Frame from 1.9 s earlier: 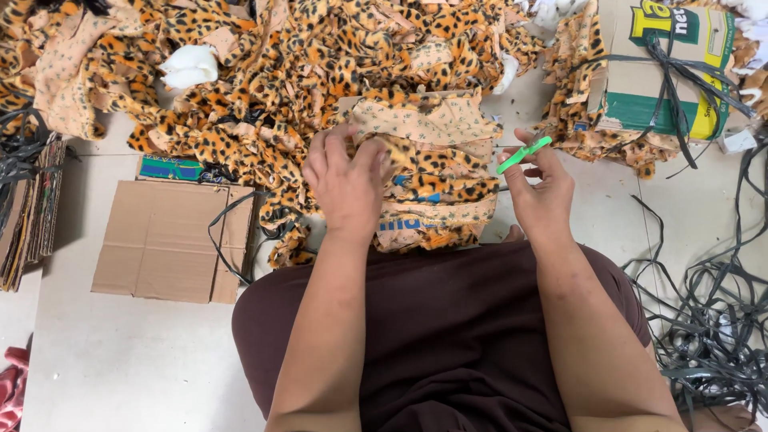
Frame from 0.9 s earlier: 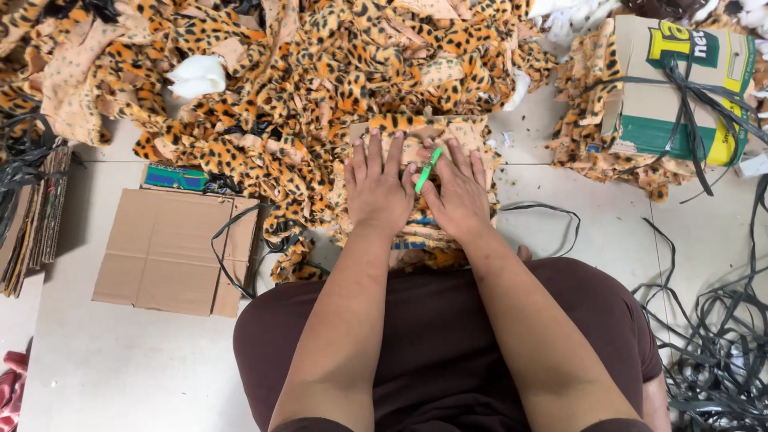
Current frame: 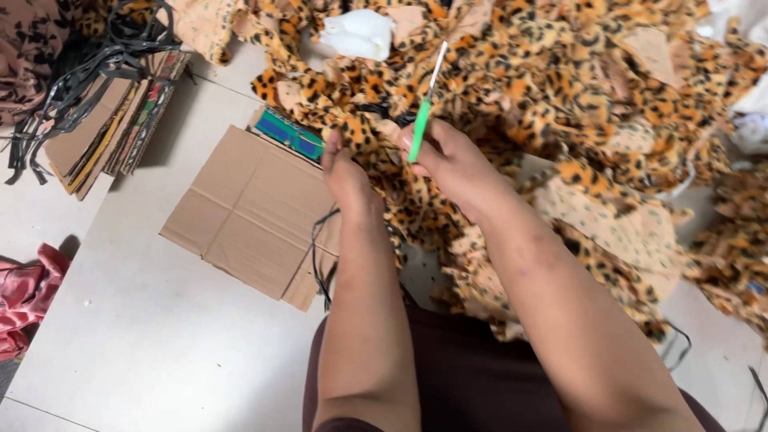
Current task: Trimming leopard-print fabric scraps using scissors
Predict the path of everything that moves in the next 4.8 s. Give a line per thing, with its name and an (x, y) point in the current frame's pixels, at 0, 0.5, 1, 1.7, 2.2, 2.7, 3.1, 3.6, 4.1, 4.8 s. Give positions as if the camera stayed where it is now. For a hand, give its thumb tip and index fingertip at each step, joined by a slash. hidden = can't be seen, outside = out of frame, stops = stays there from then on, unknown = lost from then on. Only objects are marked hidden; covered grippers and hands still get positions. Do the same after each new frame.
green-handled scissors: (425, 110) (389, 61) (615, 0) (525, 114) (486, 142) (575, 153) (620, 151) (738, 136) outside outside
narrow leopard-print fabric strip: (366, 130) (344, 89) (422, 64) (417, 137) (419, 142) (456, 167) (465, 166) (590, 150) (737, 242) outside
left hand: (345, 155)/(334, 133) (344, 146)/(338, 125) (356, 132)/(404, 128) (476, 167)/(479, 183) (488, 204)/(488, 185) (363, 137)/(379, 126) (334, 149)/(344, 130) (446, 141)/(444, 110) (583, 283)/(617, 261) outside
right hand: (401, 137)/(408, 128) (370, 84)/(369, 86) (586, 42)/(540, 34) (486, 145)/(480, 143) (464, 174)/(462, 172) (540, 196)/(533, 183) (580, 174)/(570, 180) (708, 150)/(657, 149) outside outside

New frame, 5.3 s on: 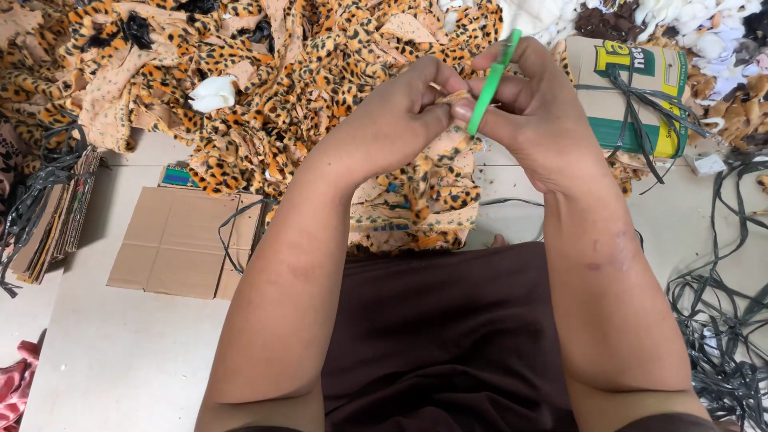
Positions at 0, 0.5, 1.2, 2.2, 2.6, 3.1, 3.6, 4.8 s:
green-handled scissors: (498, 72) (461, 56) (481, 174) (485, 172) (483, 177) (437, 192) (446, 181) (416, 156)
narrow leopard-print fabric strip: (442, 142) (422, 128) (398, 166) (398, 171) (396, 181) (396, 181) (401, 184) (374, 174)
left hand: (454, 110)/(459, 99) (448, 178)/(404, 91) (325, 212)/(336, 184) (383, 158)/(380, 151) (363, 190)/(378, 176) (381, 190)/(379, 192) (389, 200)/(384, 201) (334, 186)/(340, 185)
right hand: (461, 109)/(482, 66) (430, 88)/(443, 44) (480, 204)/(484, 180) (477, 194)/(481, 170) (473, 192)/(485, 172) (444, 204)/(452, 187) (457, 207)/(461, 182) (399, 166)/(404, 145)

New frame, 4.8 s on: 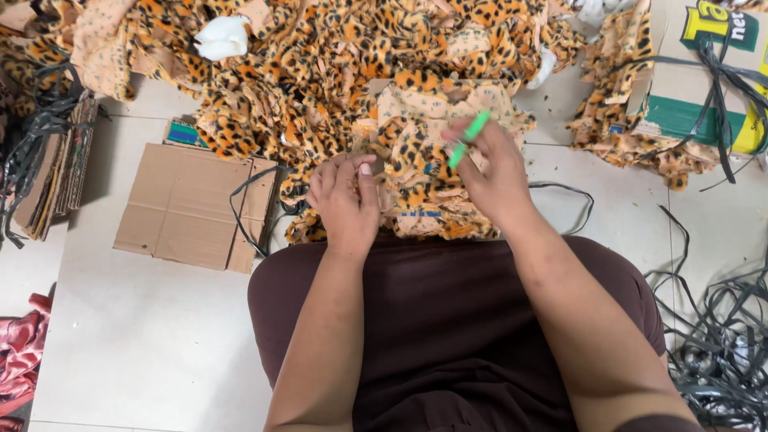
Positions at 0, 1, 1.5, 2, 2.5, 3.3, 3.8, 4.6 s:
green-handled scissors: (466, 140) (421, 113) (478, 177) (526, 139) (447, 147) (447, 85) (371, 77) outside
narrow leopard-print fabric strip: (414, 158) (385, 153) (420, 161) (449, 159) (443, 150) hidden hidden hidden
left hand: (365, 168)/(371, 166) (376, 171)/(360, 172) (398, 179)/(396, 178) (410, 167)/(424, 146) (437, 148)/(431, 113) (439, 142)/(429, 107) (283, 112)/(273, 99) (239, 118)/(234, 109)
right hand: (444, 151)/(453, 127) (414, 134)/(413, 118) (456, 189)/(458, 167) (487, 154)/(490, 130) (428, 161)/(445, 132) (433, 104)/(442, 81) (346, 110)/(349, 85) outside/(226, 1)

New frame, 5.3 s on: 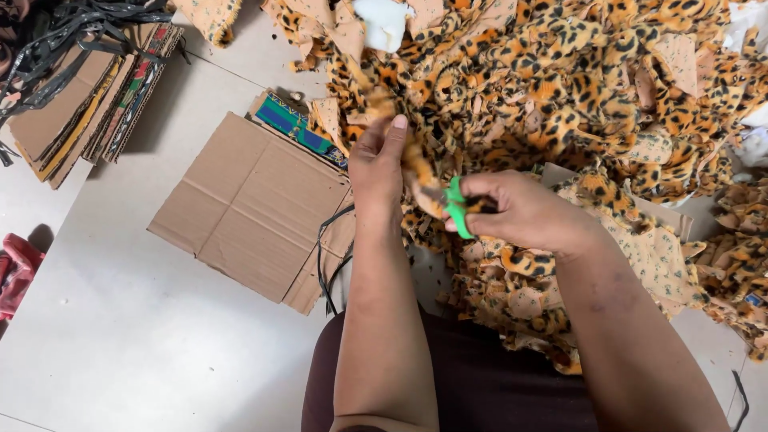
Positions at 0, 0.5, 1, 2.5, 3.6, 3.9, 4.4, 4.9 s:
green-handled scissors: (452, 202) (443, 151) (414, 145) (440, 141) (445, 154) (438, 147) (437, 147) (443, 157)
wide leopard-print fabric scrap: (396, 134) (375, 124) (362, 125) (371, 131) stops
left hand: (401, 116)/(387, 118) (390, 131)/(404, 124) (395, 124)/(409, 130) (420, 148)/(420, 139) (410, 152)/(414, 139) (411, 153)/(417, 140) (407, 157)/(410, 139) (401, 144)/(409, 138)
right hand: (455, 231)/(441, 221) (453, 177)/(463, 167) (431, 174)/(438, 154) (445, 170)/(478, 146) (448, 178)/(485, 177) (444, 167)/(482, 165) (449, 163)/(487, 151) (442, 176)/(472, 181)

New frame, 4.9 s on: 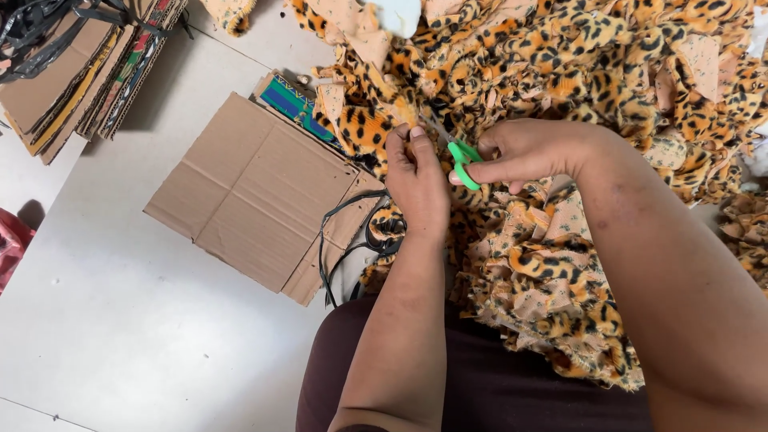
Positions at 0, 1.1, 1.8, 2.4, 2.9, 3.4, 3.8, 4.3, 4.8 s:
green-handled scissors: (456, 152) (467, 87) (563, 172) (696, 272) outside outside (668, 402) (569, 356) (550, 344)
wide leopard-print fabric scrap: (378, 120) (365, 114) (470, 187) (557, 287) (718, 363) (574, 242) (600, 252) (662, 310) (666, 329)
leopard-print fabric offcut with tan backing: hidden hidden hidden (474, 194) (389, 224) (386, 259) (414, 284) (476, 380) (479, 403)
left hand: (413, 137)/(421, 131) (384, 128)/(397, 120) (383, 136)/(416, 147) (472, 188)/(489, 192) (385, 184)/(409, 179) (414, 229)/(405, 223) (524, 245)/(522, 225) (570, 300)/(560, 293) (571, 323)/(560, 329)
right hand: (454, 173)/(484, 179) (452, 120)/(465, 119) (527, 209)/(525, 206) (674, 308)/(629, 292) outside outside/(748, 349) outside/(596, 403) (578, 383)/(525, 387) (543, 376)/(517, 374)

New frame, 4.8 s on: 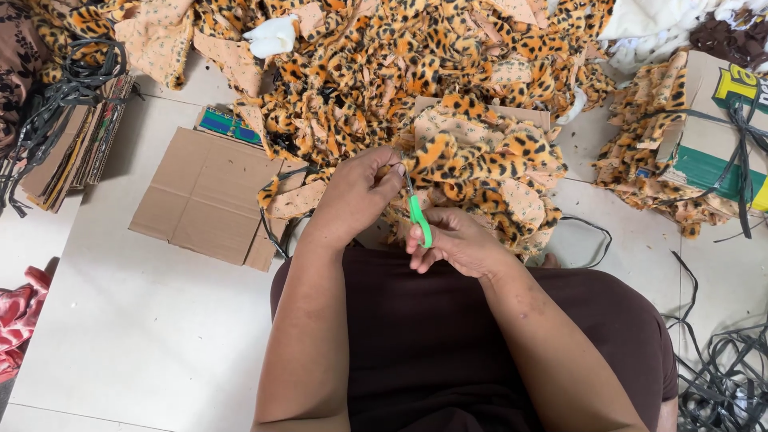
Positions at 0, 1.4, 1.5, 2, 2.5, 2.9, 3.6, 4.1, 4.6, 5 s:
green-handled scissors: (415, 206) (644, 187) (620, 189) (562, 157) (593, 88) (590, 71) (666, 51) (714, 42) (595, 111) (598, 109)
wide leopard-print fabric scrap: (462, 154) (512, 140) (510, 151) (502, 139) (519, 151) (552, 162) (574, 130) (563, 93) (510, 128) (516, 134)
leopard-print fabric offcut with tan backing: (296, 198) (320, 199) stops
left hand: (399, 171)/(399, 182) (495, 95)/(488, 92) (485, 110)/(475, 99) (474, 147)/(468, 128) (465, 157)/(461, 106) (517, 154)/(517, 144) (501, 183)/(531, 158) (501, 107)/(496, 117) (500, 101)/(488, 95) (498, 109)/(494, 99)
right hand: (411, 227)/(407, 243) (607, 198)/(592, 179) (577, 199)/(577, 178) (530, 178)/(560, 159) (560, 128)/(574, 91) (580, 121)/(591, 88) (626, 76)/(642, 35) (666, 58)/(692, 30) (571, 132)/(586, 123) (575, 136)/(589, 128)

